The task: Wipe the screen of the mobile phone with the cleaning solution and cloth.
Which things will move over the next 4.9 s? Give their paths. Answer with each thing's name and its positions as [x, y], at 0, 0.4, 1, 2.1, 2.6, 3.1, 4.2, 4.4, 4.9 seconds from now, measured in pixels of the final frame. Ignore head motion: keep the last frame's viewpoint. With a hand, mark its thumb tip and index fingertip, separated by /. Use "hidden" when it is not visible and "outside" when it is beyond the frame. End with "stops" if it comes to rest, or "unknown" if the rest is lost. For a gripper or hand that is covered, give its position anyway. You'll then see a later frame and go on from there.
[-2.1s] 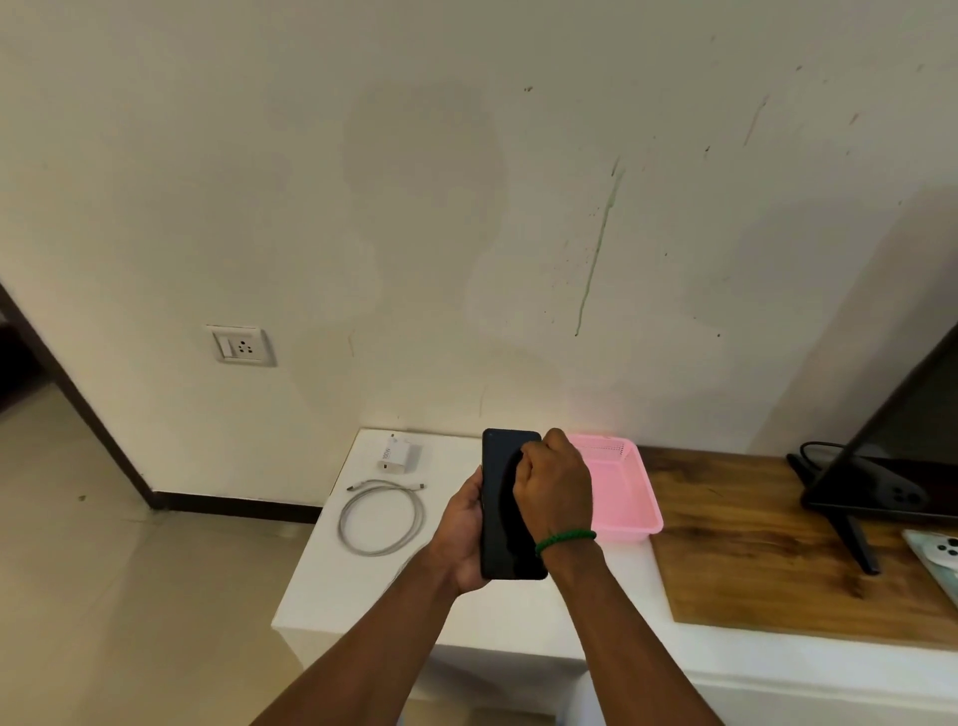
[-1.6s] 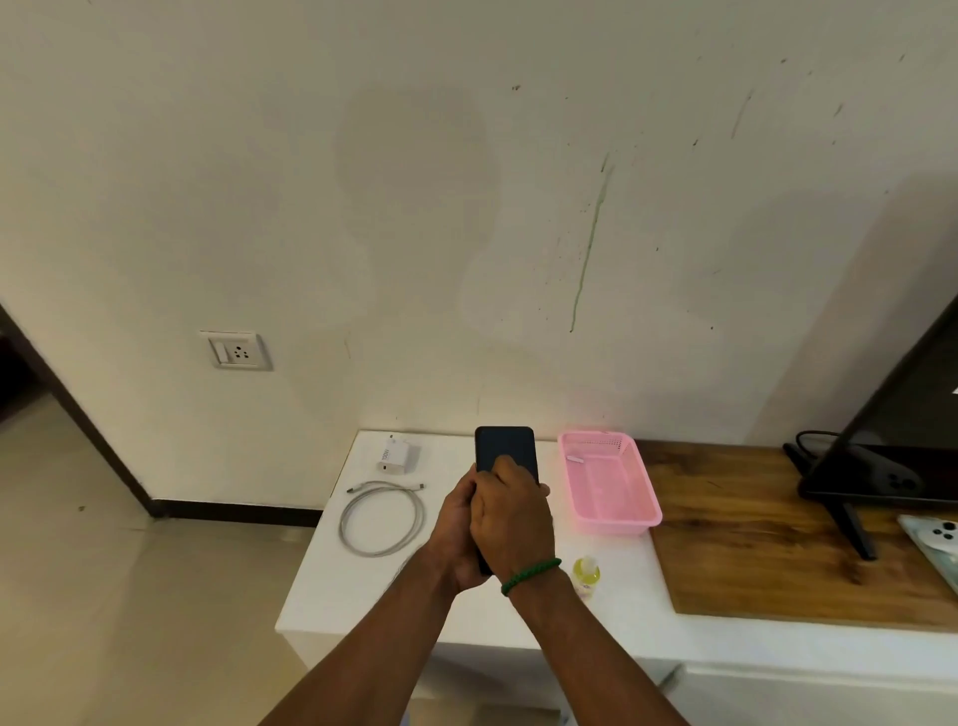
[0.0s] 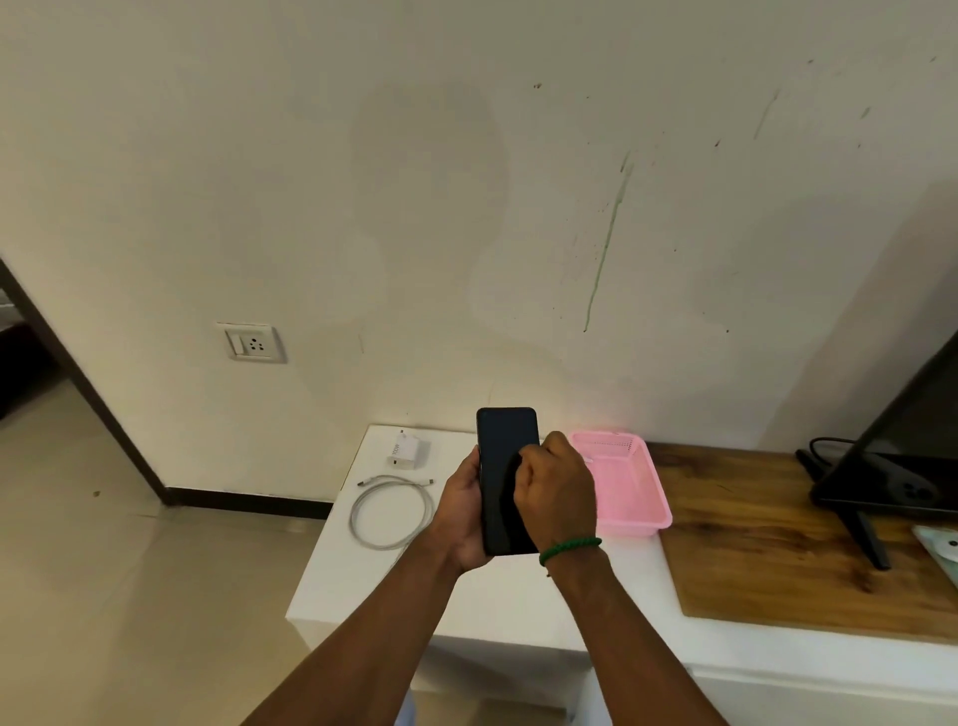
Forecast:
right hand: [530, 462]/[529, 476] [525, 464]/[526, 478] [494, 486]/[496, 482] [550, 470]/[548, 483] [524, 484]/[525, 490] [496, 495]/[498, 489] [486, 498]/[489, 484] [502, 505]/[506, 506] [531, 491]/[533, 498]

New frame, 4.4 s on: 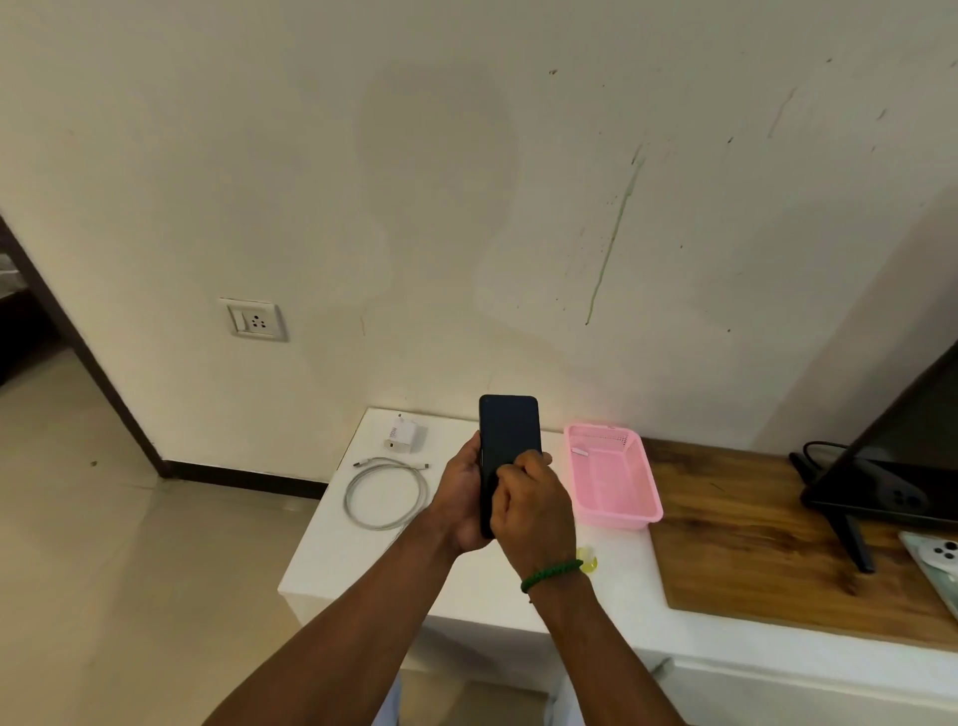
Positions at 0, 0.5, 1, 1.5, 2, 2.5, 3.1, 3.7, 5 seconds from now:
left hand: [492, 434]/[535, 447] [487, 435]/[530, 453] [495, 432]/[540, 445] [486, 433]/[532, 450] [486, 429]/[531, 443] [489, 431]/[536, 443] [484, 434]/[534, 448] [488, 442]/[531, 454] [510, 451]/[543, 462]
right hand: [497, 489]/[501, 490] [526, 477]/[527, 483] [474, 507]/[481, 503] [527, 485]/[530, 487] [499, 486]/[501, 488] [477, 506]/[481, 507] [527, 492]/[530, 491] [541, 452]/[540, 461] [500, 448]/[491, 453]

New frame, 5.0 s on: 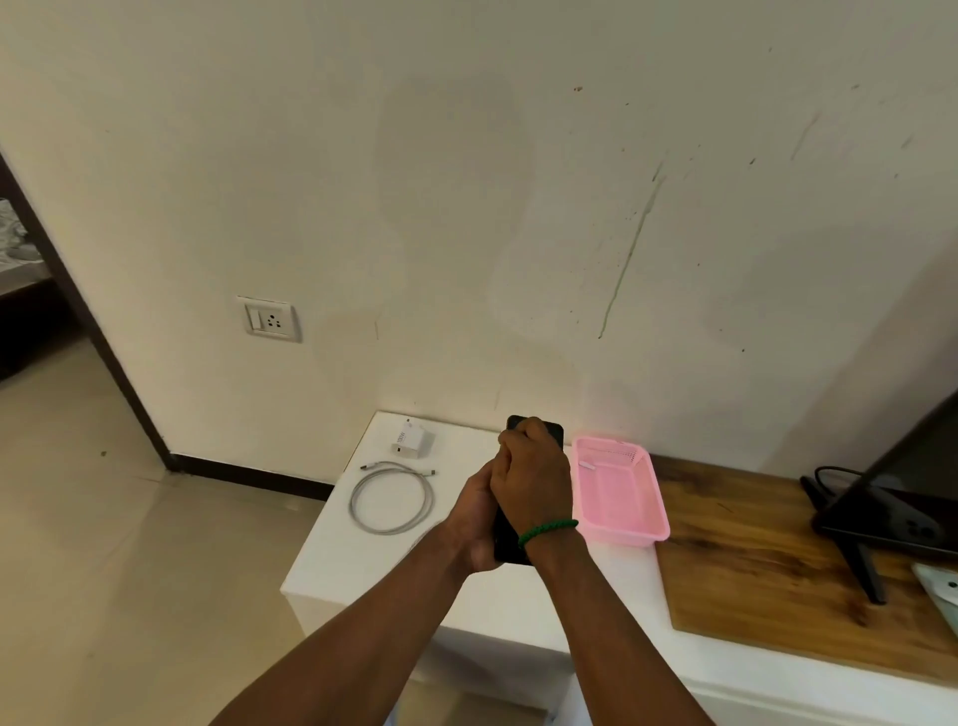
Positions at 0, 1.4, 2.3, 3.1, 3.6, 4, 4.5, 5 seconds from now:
black smartphone: [525, 491] [512, 451] [517, 463] stops
left hand: [521, 461]/[553, 475] [484, 417]/[544, 436] [485, 428]/[542, 446] [495, 435]/[552, 454] [488, 432]/[544, 449] stops
right hand: [511, 458]/[502, 463] [491, 534]/[502, 518] [545, 480]/[543, 483] [495, 498]/[498, 501] [537, 494]/[540, 495] [508, 509]/[511, 510] [510, 522]/[514, 519] [518, 520]/[522, 520]

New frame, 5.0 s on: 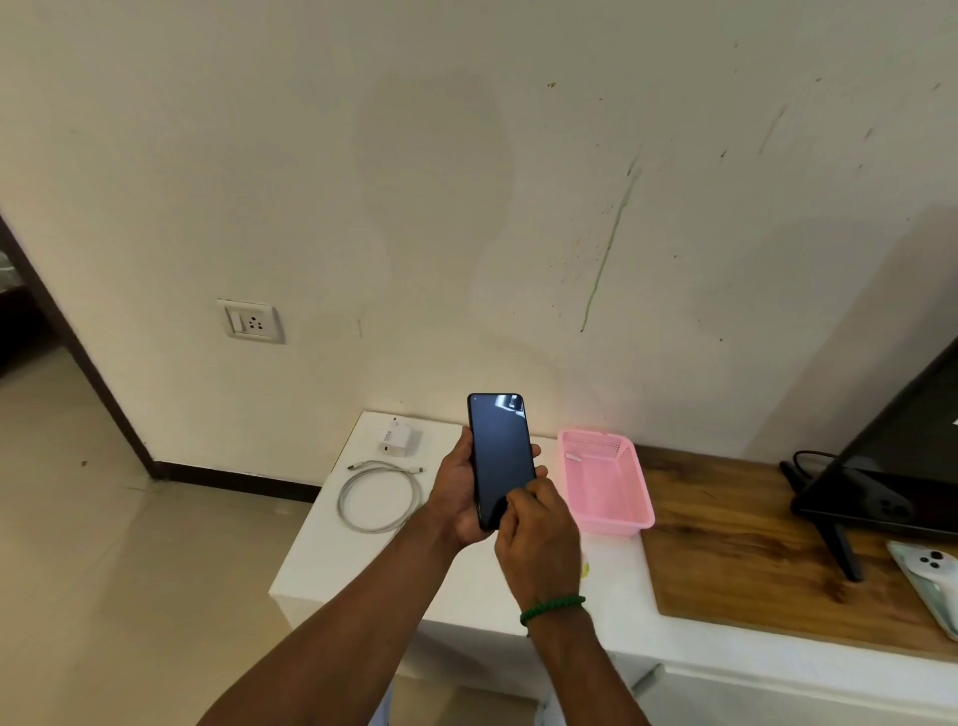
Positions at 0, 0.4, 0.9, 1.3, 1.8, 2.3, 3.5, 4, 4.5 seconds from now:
black smartphone: [503, 460] [502, 462] [499, 463] [500, 465] [501, 471] [520, 498] [519, 490] [510, 469] [500, 467]
left hand: [476, 426]/[529, 441] [471, 431]/[528, 446] [466, 429]/[521, 443] [466, 434]/[523, 446] [469, 438]/[526, 453] [493, 457]/[545, 479] [514, 451]/[548, 470] [483, 441]/[536, 460] [473, 438]/[530, 452]
right hand: [503, 512]/[506, 512] [467, 534]/[473, 529] [523, 530]/[522, 525] [522, 533]/[521, 525] [524, 522]/[523, 518] [553, 442]/[548, 453] [504, 453]/[499, 459] [476, 525]/[475, 525] [482, 541]/[489, 530]

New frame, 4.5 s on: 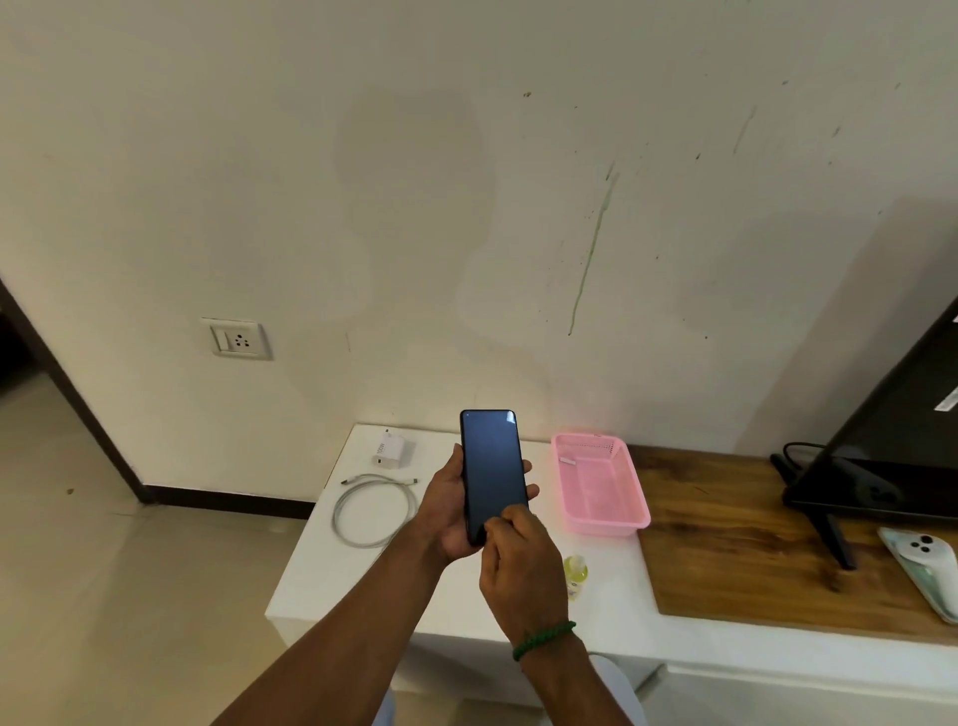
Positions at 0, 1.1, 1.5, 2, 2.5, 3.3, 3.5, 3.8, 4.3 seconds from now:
black smartphone: [494, 475] [494, 482] [490, 491] [489, 516] [490, 512] [493, 490] [492, 483] [488, 486] [485, 526]
left hand: [465, 447]/[523, 458] [465, 448]/[518, 460] [462, 459]/[509, 469] [479, 485]/[507, 496] [480, 484]/[508, 494] [476, 462]/[500, 474] [475, 460]/[485, 467] [470, 467]/[474, 466] [463, 517]/[468, 513]
right hand: [478, 550]/[485, 540] [583, 506]/[580, 502] [630, 537]/[631, 551] [608, 572]/[612, 576] [611, 549]/[627, 537] [515, 484]/[507, 483] [513, 481]/[510, 477] [506, 491]/[505, 488] [496, 523]/[497, 524]

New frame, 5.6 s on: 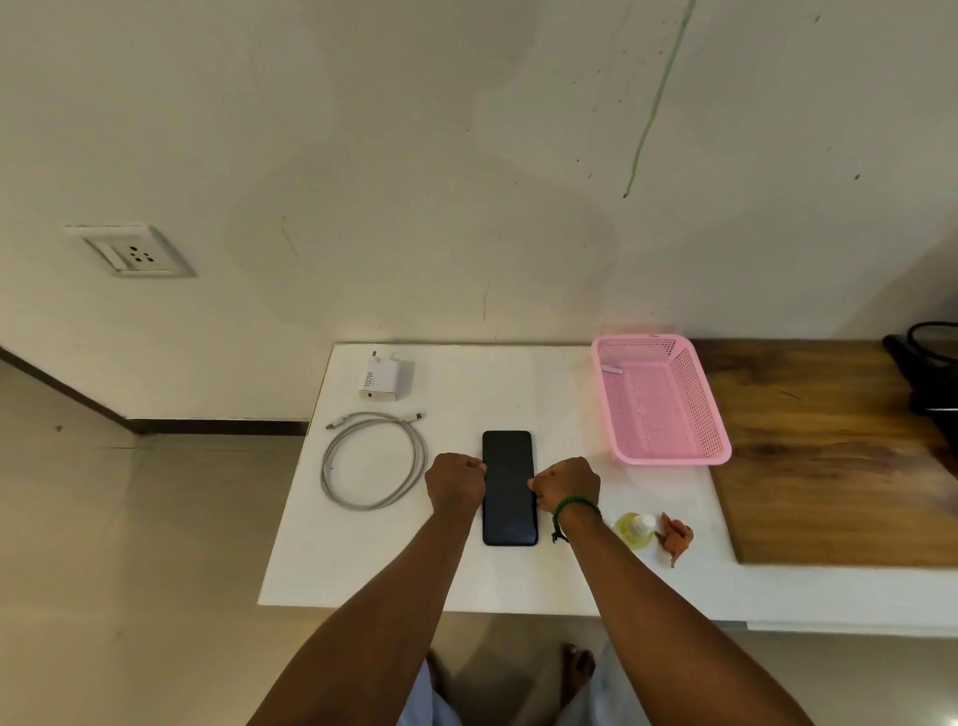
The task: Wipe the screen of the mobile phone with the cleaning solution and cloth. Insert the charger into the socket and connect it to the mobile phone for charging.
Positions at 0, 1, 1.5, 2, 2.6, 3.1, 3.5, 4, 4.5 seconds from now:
white charger adapter: [382, 379] [382, 379] [382, 379] [380, 374] [378, 375] [334, 373] [300, 474] [310, 544] [287, 504]
left hand: [477, 464]/[481, 467] [467, 472]/[471, 484] [382, 430]/[397, 439] [346, 396]/[339, 404] [366, 379]/[364, 387] [312, 357]/[340, 366] [273, 427]/[343, 435] [295, 499]/[348, 502] [272, 478]/[303, 480]
right hand: [526, 481]/[534, 487] [532, 471]/[528, 483] [450, 427]/[452, 411] [387, 394]/[398, 360] [384, 395]/[386, 372] [328, 415]/[334, 366] [307, 524]/[319, 441] [321, 588]/[325, 506] [416, 429]/[409, 427]

